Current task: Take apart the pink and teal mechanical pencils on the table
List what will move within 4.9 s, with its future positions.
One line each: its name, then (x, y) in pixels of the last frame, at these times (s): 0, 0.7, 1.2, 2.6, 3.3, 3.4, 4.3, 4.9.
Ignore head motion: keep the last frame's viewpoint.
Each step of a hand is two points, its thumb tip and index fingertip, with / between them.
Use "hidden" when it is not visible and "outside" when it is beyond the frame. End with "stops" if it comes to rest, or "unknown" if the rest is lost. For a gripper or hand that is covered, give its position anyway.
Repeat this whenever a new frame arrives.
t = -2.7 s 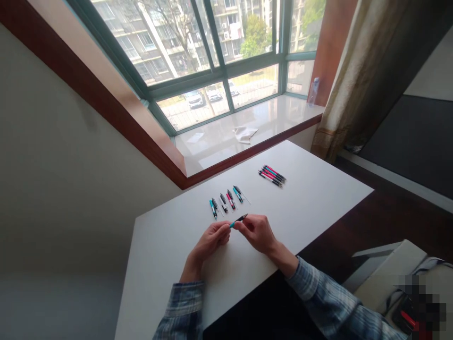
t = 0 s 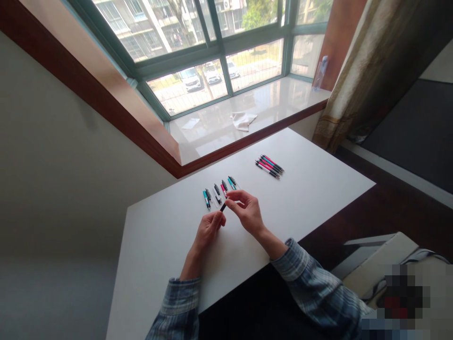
teal mechanical pencil barrel: (219, 212) (220, 213) (221, 211) (208, 215) (200, 214) (196, 212) (207, 215) (205, 213)
black pencil grip sleeve: (223, 207) (223, 208) (224, 207) (212, 208) (203, 206) (197, 205) (209, 209) (205, 207)
left hand: (221, 212)/(223, 227) (222, 211)/(223, 227) (222, 211)/(223, 226) (208, 214)/(216, 228) (199, 212)/(208, 227) (195, 212)/(203, 227) (204, 211)/(209, 227) (201, 211)/(208, 226)
right hand: (226, 201)/(226, 196) (225, 203)/(226, 200) (227, 201)/(227, 199) (232, 171)/(230, 169) (232, 171)/(230, 170) (228, 173)/(227, 173) (203, 203)/(221, 205) (203, 205)/(201, 197)

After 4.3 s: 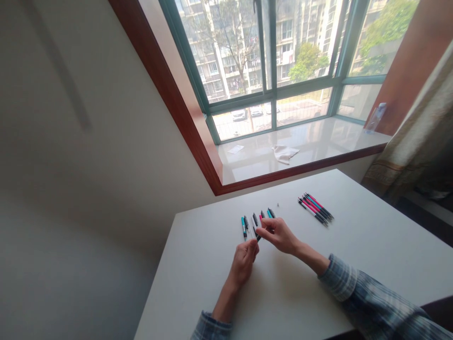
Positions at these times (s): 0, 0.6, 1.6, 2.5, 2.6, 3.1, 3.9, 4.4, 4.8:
teal mechanical pencil barrel: (256, 243) (253, 239) (253, 238) (254, 238) (253, 237) (254, 237) (244, 241) (247, 240) (249, 238)
black pencil grip sleeve: (259, 237) (256, 234) (256, 233) (256, 230) (256, 230) (258, 227) (283, 206) (278, 209) (278, 208)
thin translucent lead tube: hidden hidden hidden hidden hidden hidden (240, 227) (249, 226) (251, 224)
left hand: (255, 238)/(254, 256) (251, 236)/(253, 254) (251, 236)/(253, 254) (251, 235)/(253, 253) (250, 235)/(253, 252) (250, 235)/(253, 253) (243, 236)/(249, 236) (246, 235)/(252, 238) (250, 235)/(255, 237)
right hand: (257, 230)/(271, 236) (258, 232)/(254, 222) (257, 231)/(254, 221) (259, 230)/(257, 220) (259, 230)/(257, 219) (261, 225)/(257, 208) (280, 201)/(281, 198) (278, 207)/(277, 198) (278, 208)/(275, 198)

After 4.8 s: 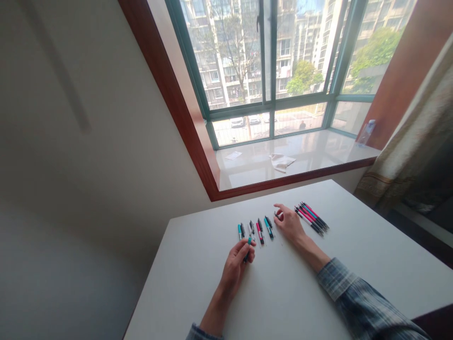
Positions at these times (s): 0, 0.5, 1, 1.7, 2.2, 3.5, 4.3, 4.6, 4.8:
thin translucent lead tube: (251, 232) (251, 233) (248, 233) (254, 240) (255, 246) stops
left hand: (249, 243)/(254, 246) (249, 244)/(255, 246) (248, 246)/(249, 252) (250, 246)/(247, 264) stops
right hand: (277, 217)/(273, 206) (277, 217)/(273, 207) (277, 215)/(275, 207) (260, 243)/(256, 233) (276, 215)/(273, 213) (282, 213)/(278, 212) stops

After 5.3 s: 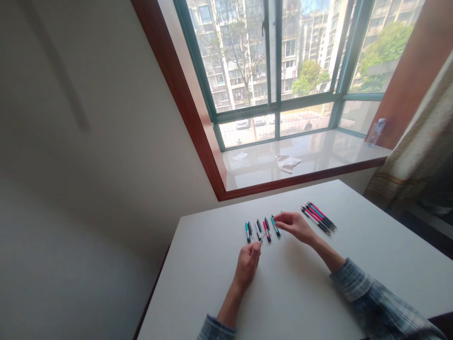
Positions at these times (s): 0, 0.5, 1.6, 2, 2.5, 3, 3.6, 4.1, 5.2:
teal mechanical pencil barrel: hidden hidden hidden hidden (254, 240) (249, 242) (258, 236) (261, 234) (286, 222)
thin translucent lead tube: (263, 238) (265, 239) (292, 227) (294, 229) stops
left hand: (259, 241)/(255, 257) (262, 242)/(257, 259) (263, 243)/(257, 259) (263, 243)/(257, 259) (254, 240)/(259, 242) (247, 240)/(246, 234) (249, 236)/(248, 233) (256, 241)/(254, 240) (259, 244)/(256, 246)
right hand: (277, 224)/(274, 222) (265, 242)/(264, 242) (290, 219)/(290, 218) (293, 219)/(291, 219) (291, 218)/(289, 218) (263, 250)/(264, 245) (267, 239)/(267, 239) (270, 229)/(268, 226) (291, 230)/(287, 229)

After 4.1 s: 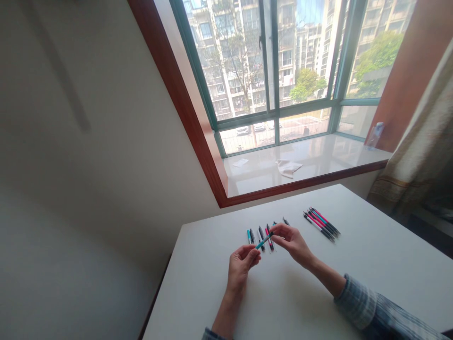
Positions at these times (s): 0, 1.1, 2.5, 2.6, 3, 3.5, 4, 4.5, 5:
teal mechanical pencil barrel: (263, 242) (288, 229) (283, 231) (283, 231) (283, 231) (284, 231) stops
left hand: (258, 249)/(257, 248) (262, 252)/(258, 254) (266, 254)/(268, 252) (267, 255)/(268, 253) (265, 256)/(267, 254) (266, 256)/(268, 255) (266, 256)/(269, 255) (266, 257)/(269, 256) (265, 260)/(266, 259)
right hand: (272, 236)/(270, 233) (294, 237)/(289, 236) (293, 234)/(293, 235) (295, 233)/(295, 234) (295, 233)/(295, 233) (294, 236)/(286, 234) (294, 235)/(286, 233) (314, 225)/(310, 220) (313, 228)/(308, 223)

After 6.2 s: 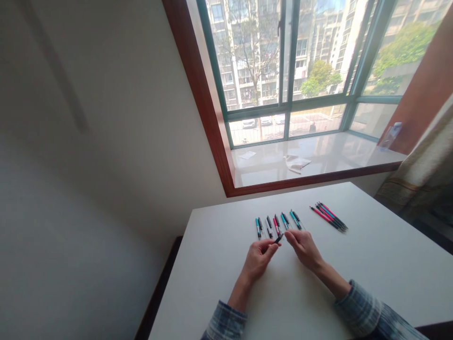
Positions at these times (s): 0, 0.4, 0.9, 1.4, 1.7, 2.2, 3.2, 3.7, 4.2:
white and black mechanical pencil: (273, 244) (278, 243) (277, 243) (276, 241) (275, 240) (275, 239) (240, 235) (247, 243) (253, 244)
small metal tip of white pencil: (282, 235) hidden hidden hidden hidden (280, 234) (269, 243) (266, 247) (265, 249)
left hand: (278, 245)/(282, 247) (281, 245)/(284, 248) (278, 241)/(283, 246) (275, 239)/(281, 246) (275, 238)/(281, 245) (274, 238)/(281, 246) (243, 236)/(246, 231) (251, 242)/(252, 243) (256, 245)/(257, 243)
right hand: (284, 231)/(294, 246) (282, 230)/(291, 246) (282, 231)/(292, 244) (283, 231)/(280, 235) (281, 232)/(281, 235) (281, 233)/(278, 233) (274, 245)/(269, 246) (271, 249)/(262, 244) (268, 243)/(275, 246)

